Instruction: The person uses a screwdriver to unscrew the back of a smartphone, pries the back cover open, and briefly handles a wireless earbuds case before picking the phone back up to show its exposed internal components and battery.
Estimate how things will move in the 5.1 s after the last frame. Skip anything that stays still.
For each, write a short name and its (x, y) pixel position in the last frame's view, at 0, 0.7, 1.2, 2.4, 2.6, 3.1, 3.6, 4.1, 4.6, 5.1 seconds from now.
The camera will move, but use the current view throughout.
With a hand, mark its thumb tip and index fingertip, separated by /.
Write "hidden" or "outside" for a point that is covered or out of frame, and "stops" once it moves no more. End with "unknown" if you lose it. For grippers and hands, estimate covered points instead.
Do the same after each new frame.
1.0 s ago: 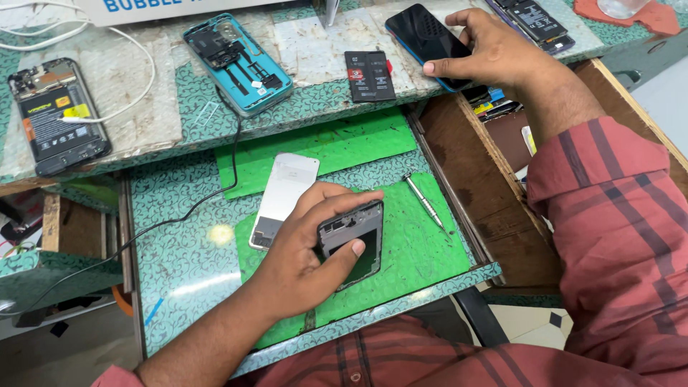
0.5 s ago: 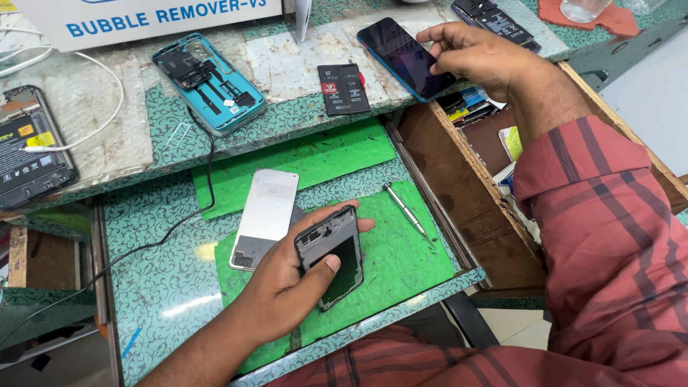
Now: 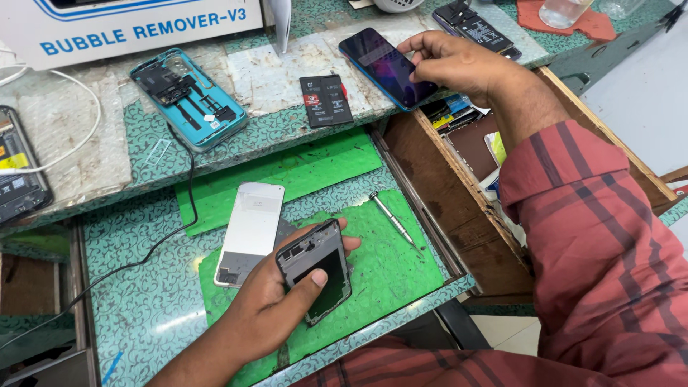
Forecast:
opened smartphone with gray frame and black panel: (316, 270) (291, 271) (285, 269) (294, 266) (293, 266) (293, 267) (294, 267) (293, 268) (293, 267) (303, 266)
blue smartphone with purple lock screen: (387, 68) (387, 68) (387, 68) (391, 60) (392, 48) (408, 33) (437, 25) (456, 7) (450, 12) (450, 14)
left hand: (322, 273)/(336, 227) (293, 263)/(303, 224) (282, 268)/(294, 225) (294, 258)/(302, 214) (297, 255)/(307, 212) (295, 258)/(306, 215) (297, 255)/(306, 214) (297, 258)/(306, 213) (295, 256)/(306, 210) (300, 253)/(315, 215)
right hand: (413, 78)/(398, 54) (408, 96)/(404, 56) (417, 130)/(408, 86) (399, 115)/outside (398, 107)/outside (396, 95)/outside (463, 24)/(420, 32) (446, 51)/outside (435, 57)/outside (437, 59)/outside

